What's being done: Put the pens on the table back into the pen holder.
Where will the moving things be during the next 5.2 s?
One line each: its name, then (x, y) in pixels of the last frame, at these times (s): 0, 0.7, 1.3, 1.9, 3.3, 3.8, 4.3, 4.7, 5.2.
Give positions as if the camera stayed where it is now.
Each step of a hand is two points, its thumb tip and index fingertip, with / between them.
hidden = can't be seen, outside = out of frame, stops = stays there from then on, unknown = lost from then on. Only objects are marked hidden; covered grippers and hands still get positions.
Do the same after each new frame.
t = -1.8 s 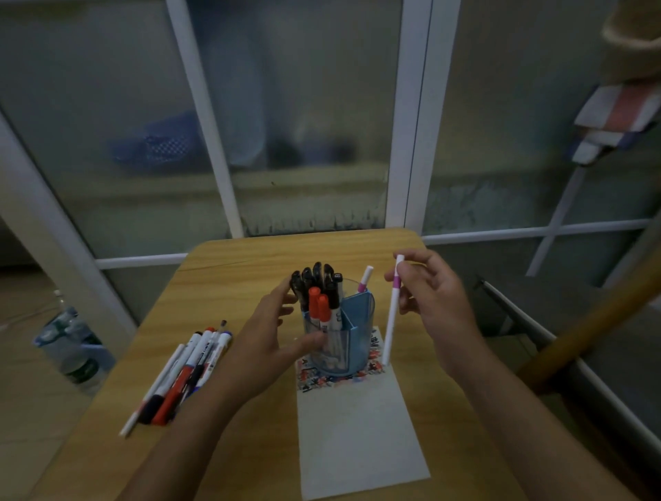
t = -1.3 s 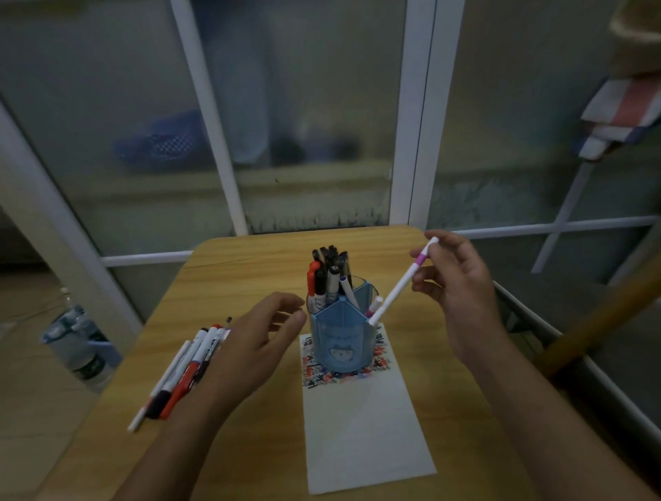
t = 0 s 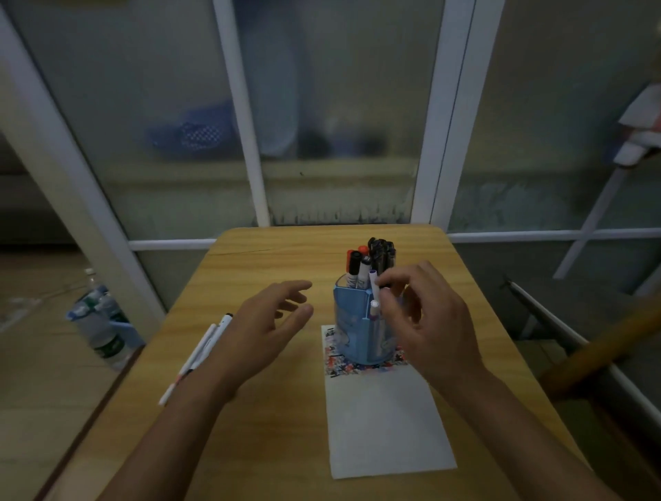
blue pen holder: (362, 325) (362, 325) (362, 325) (362, 325) (374, 326) (370, 325) (370, 325) (369, 325) (375, 322)
blue-capped marker: hidden (220, 357) (249, 370) (295, 302) (396, 263) (376, 261) (363, 263) (354, 268) (389, 280)
left hand: (310, 306)/(313, 279) (192, 344)/(202, 316) (218, 341)/(223, 310) (242, 347)/(235, 306) (378, 332)/(353, 276) (380, 333)/(351, 277) (382, 334)/(351, 277) (382, 334)/(352, 283) (381, 333)/(352, 277)
right hand: (384, 290)/(379, 283) (246, 390)/(215, 376) (273, 396)/(244, 387) (330, 279)/(333, 265) (414, 242)/(418, 224) (389, 238)/(388, 213) (377, 237)/(373, 212) (360, 246)/(356, 214) (391, 259)/(388, 235)

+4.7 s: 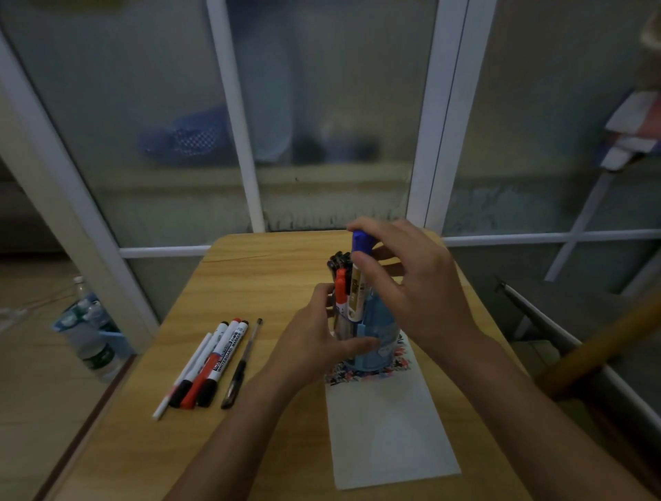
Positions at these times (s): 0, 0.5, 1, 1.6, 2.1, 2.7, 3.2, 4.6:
blue pen holder: (372, 333) (380, 331) (374, 332) (356, 330) (356, 330) (356, 330) (356, 330) (381, 333)
blue-capped marker: (358, 277) (388, 288) (375, 304) (345, 299) stops
black gel pen: (242, 365) (242, 365) (242, 365) (242, 365) (247, 350) (273, 354) (323, 340) (452, 261)
left hand: (382, 341)/(350, 289) (381, 340)/(350, 283) (379, 341)/(351, 281) (278, 329)/(277, 311) (260, 350)/(242, 347) (281, 347)/(287, 345) (308, 317)/(311, 308) (361, 348)/(346, 278)
right hand: (360, 253)/(355, 221) (390, 265)/(387, 241) (372, 296)/(373, 259) (324, 346)/(315, 337) (287, 388)/(279, 385) (287, 397)/(280, 371) (332, 338)/(325, 332) (486, 220)/(468, 237)

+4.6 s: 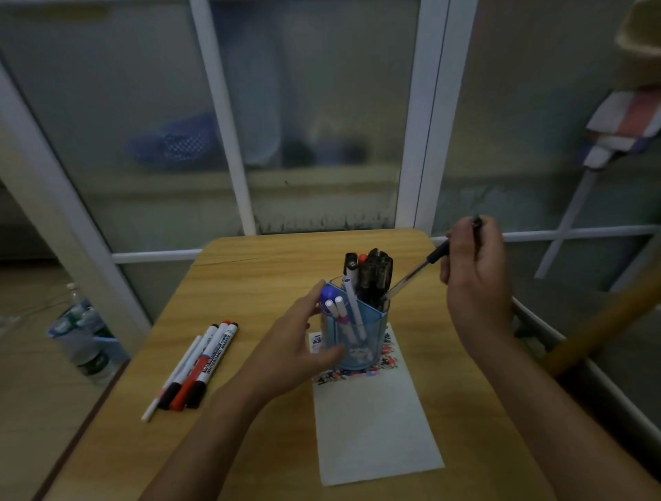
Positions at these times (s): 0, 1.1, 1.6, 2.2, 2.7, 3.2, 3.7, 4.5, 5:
black gel pen: (430, 260) (376, 276) hidden hidden hidden hidden hidden (363, 270) (363, 270)
black-capped white marker: (212, 365) (212, 365) (212, 365) (203, 376) (237, 345) (325, 275) (378, 251) (361, 281) (339, 310)
left hand: (346, 347)/(331, 279) (302, 335)/(300, 294) (224, 351)/(213, 352) (237, 354)/(224, 361) (273, 326)/(274, 346) (281, 303)/(287, 279) (325, 319)/(327, 293) (334, 327)/(330, 307) (332, 325)/(329, 304)
right hand: (460, 219)/(445, 237) (365, 297)/(385, 275) (300, 360)/(308, 352) (286, 384)/(289, 378) (257, 400)/(271, 368) (381, 267)/(371, 259) (414, 229)/(404, 233) (383, 241)/(381, 251) (358, 284)/(358, 275)

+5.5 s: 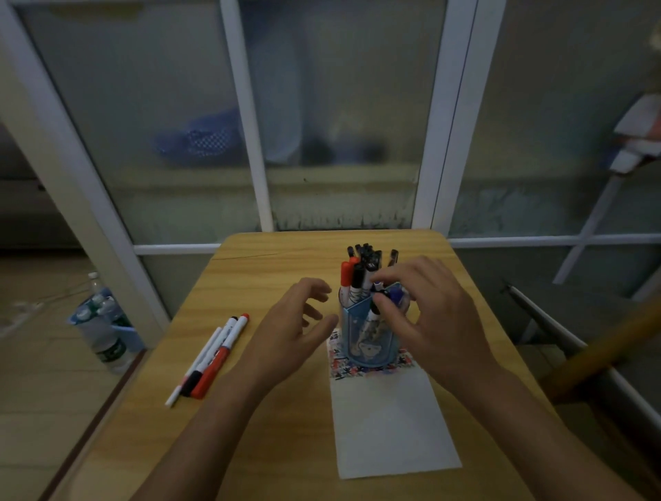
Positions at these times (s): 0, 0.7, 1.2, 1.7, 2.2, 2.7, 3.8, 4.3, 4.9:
red-capped marker: (221, 356) (230, 333) (239, 343) (248, 357) (276, 332) (309, 325) (407, 254) (385, 279) (381, 282)
left hand: (335, 316)/(333, 291) (247, 342)/(239, 336) (246, 340)/(237, 331) (258, 330)/(247, 337) (277, 307)/(275, 312) (303, 310)/(311, 306) (343, 328)/(345, 293) (344, 328)/(345, 294) (336, 324)/(340, 289)
right hand: (380, 292)/(375, 278) (294, 397)/(281, 384) (301, 385)/(289, 376) (303, 379)/(292, 373) (277, 370)/(276, 344) (304, 330)/(306, 316) (429, 237)/(435, 221) (382, 269)/(371, 237) (380, 278)/(380, 265)

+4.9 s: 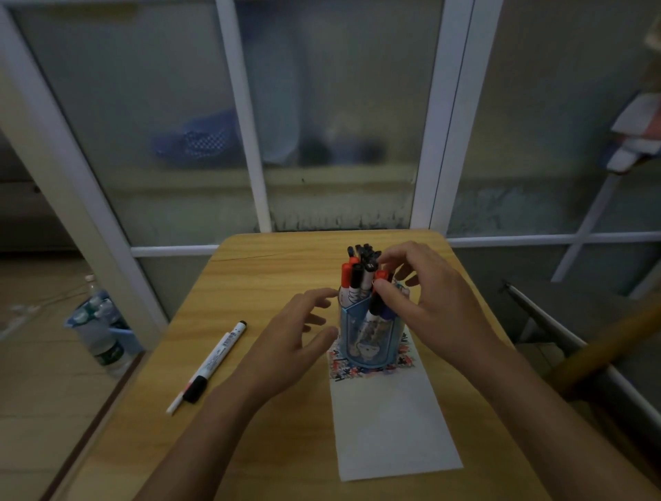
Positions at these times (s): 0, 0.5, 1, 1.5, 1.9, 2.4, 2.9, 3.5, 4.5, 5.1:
black-capped white marker: (216, 361) (221, 349) (229, 367) (275, 328) (338, 293) (372, 276) (364, 294) (355, 299) (349, 306) (349, 306)
thin white pen with pink band: (196, 376) (196, 376) (196, 376) (196, 376) (196, 376) (196, 376) (196, 376) (303, 411) (309, 355) (432, 248)
left hand: (335, 325)/(339, 290) (242, 327)/(231, 317) (246, 341)/(233, 348) (270, 301)/(276, 322) (286, 309)/(291, 319) (340, 337)/(342, 294) (346, 386)/(341, 297) (336, 384)/(338, 295) (292, 325)/(292, 320) (347, 308)/(330, 283)
right hand: (379, 279)/(379, 265) (327, 342)/(320, 339) (311, 362)/(305, 363) (289, 369)/(295, 334) (355, 292)/(354, 280) (367, 250)/(374, 249) (363, 267)/(367, 258) (362, 307)/(361, 268) (331, 371)/(299, 342) (455, 225)/(434, 234)

